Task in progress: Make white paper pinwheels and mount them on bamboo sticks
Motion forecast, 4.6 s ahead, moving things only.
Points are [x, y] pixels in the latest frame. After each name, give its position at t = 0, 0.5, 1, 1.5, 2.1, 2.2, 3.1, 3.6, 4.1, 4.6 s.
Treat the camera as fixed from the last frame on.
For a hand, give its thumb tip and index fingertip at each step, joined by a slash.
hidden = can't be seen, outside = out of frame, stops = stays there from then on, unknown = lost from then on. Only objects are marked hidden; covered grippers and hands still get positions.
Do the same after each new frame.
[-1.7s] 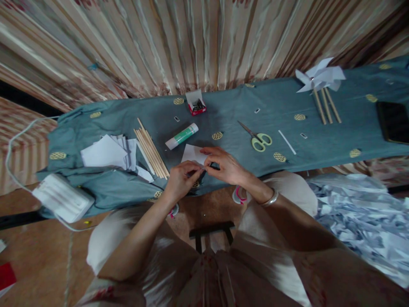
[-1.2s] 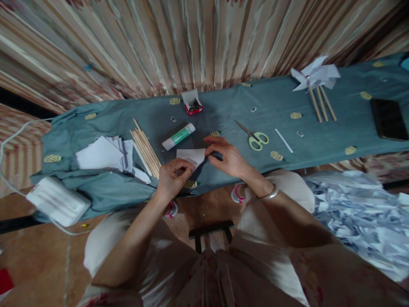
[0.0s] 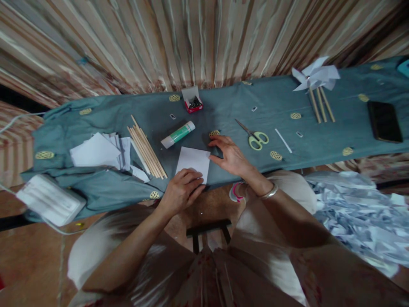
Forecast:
white paper square: [192, 165] [193, 166] [196, 163] [195, 156] [206, 155] [207, 156] [203, 155] stops
left hand: [204, 187]/[206, 182] [198, 187]/[202, 181] [196, 182]/[198, 173] [201, 169]/[200, 167] [203, 167]/[203, 166] [203, 168]/[204, 167] [213, 180]/[220, 166] [214, 184]/[214, 165] stops
right hand: [209, 157]/[207, 147] [212, 148]/[208, 147] [217, 147]/[212, 143] [211, 163]/[205, 157] [221, 161]/[217, 162] [221, 164]/[217, 162] [215, 152]/[211, 154] [211, 150]/[210, 152] stops

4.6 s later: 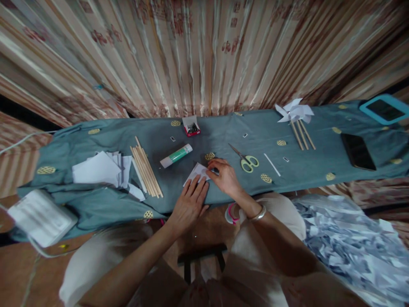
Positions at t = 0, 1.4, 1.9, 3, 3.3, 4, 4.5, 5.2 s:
white paper square: [197, 175] [198, 175] [198, 175] [199, 175] [201, 174] [201, 175] [207, 178] [205, 179]
left hand: [207, 203]/[208, 185] [207, 204]/[208, 185] [207, 205]/[208, 185] [207, 204]/[208, 185] [201, 205]/[202, 186] [191, 190]/[190, 171] [194, 184]/[205, 171] [199, 189]/[203, 187]
right hand: [207, 171]/[206, 171] [209, 169]/[206, 172] [208, 169]/[206, 172] [208, 173]/[205, 164] [213, 174]/[213, 164] [213, 174]/[210, 170] [212, 173]/[206, 178] [218, 183]/[209, 180]

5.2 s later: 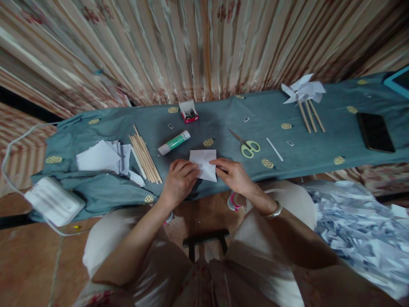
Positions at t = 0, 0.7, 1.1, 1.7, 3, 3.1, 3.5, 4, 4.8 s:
white paper square: [203, 165] [200, 167] [198, 167] [196, 166] [198, 166] [198, 165] [198, 165] [198, 167] [195, 170]
left hand: [197, 174]/[201, 173] [193, 180]/[196, 178] [190, 174]/[189, 162] [206, 192]/[204, 171] [208, 192]/[203, 167] [207, 191]/[203, 166] [209, 191]/[201, 167] [198, 194]/[194, 172] [184, 197]/[179, 178]
right hand: [216, 169]/[207, 166] [213, 172]/[211, 174] [207, 164]/[205, 164] [205, 165]/[203, 159] [206, 165]/[206, 157] [204, 166]/[205, 155] [201, 167]/[205, 154] [210, 162]/[210, 151] [205, 170]/[202, 165]

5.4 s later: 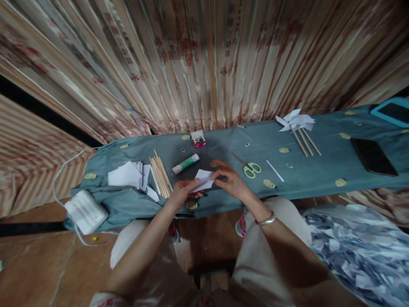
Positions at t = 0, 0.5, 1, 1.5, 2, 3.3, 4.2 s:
white paper square: [204, 180] [196, 167] [194, 166] [199, 167] [208, 177] [195, 161] [179, 152]
green-handled scissors: [246, 166] [244, 163] [240, 163] [225, 158] [225, 160] [212, 167] [201, 186]
left hand: [202, 179]/[203, 187] [198, 168]/[198, 166] [194, 166]/[193, 164] [197, 166]/[197, 165] [207, 176]/[207, 180] [198, 166]/[195, 163] [184, 158]/[183, 159]
right hand: [214, 182]/[211, 181] [247, 168]/[246, 163] [245, 170]/[245, 166] [219, 163]/[220, 156] [215, 170]/[217, 160] [201, 178]/[205, 170] [194, 195]/[196, 192]

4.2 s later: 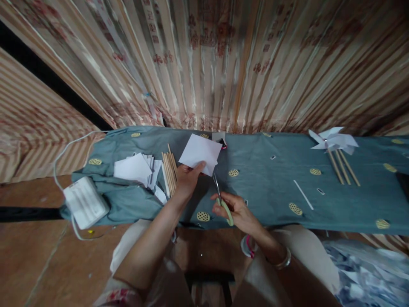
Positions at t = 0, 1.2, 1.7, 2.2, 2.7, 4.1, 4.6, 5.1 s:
white paper square: [201, 154] [210, 159] [210, 159] [211, 160] [213, 161] stops
left hand: [206, 162]/[202, 162] [212, 168]/[209, 171] [212, 168]/[208, 171] [213, 169]/[210, 172] [214, 170]/[211, 174] [215, 172]/[212, 175] stops

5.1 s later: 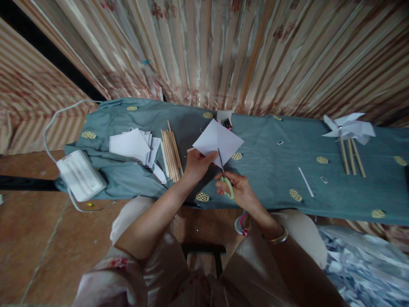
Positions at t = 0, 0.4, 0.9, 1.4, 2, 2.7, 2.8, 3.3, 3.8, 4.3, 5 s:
white paper square: [218, 142] [217, 143] [217, 143] [217, 142] [209, 135] [223, 145] [218, 141] [217, 137] [219, 138] [220, 140] [209, 131]
green-handled scissors: [224, 174] [224, 174] [223, 175] [223, 175] [237, 170] [260, 157] [250, 164] [226, 177] stops
left hand: [219, 153]/[214, 156] [219, 153]/[214, 156] [219, 153]/[214, 156] [219, 152]/[215, 153] [214, 143]/[210, 142] [221, 150]/[219, 155] [217, 146]/[215, 152] [216, 148]/[214, 152] [221, 151]/[216, 150] [221, 152]/[218, 150] [213, 146]/[209, 145]
right hand: [213, 184]/[216, 180] [213, 185]/[216, 181] [213, 185]/[216, 181] [213, 185]/[215, 181] [227, 175]/[225, 172] [250, 158]/[244, 157] [239, 166]/[235, 164] [217, 187]/[217, 184] [216, 184]/[217, 181] [214, 182]/[217, 178] [219, 182]/[219, 180]

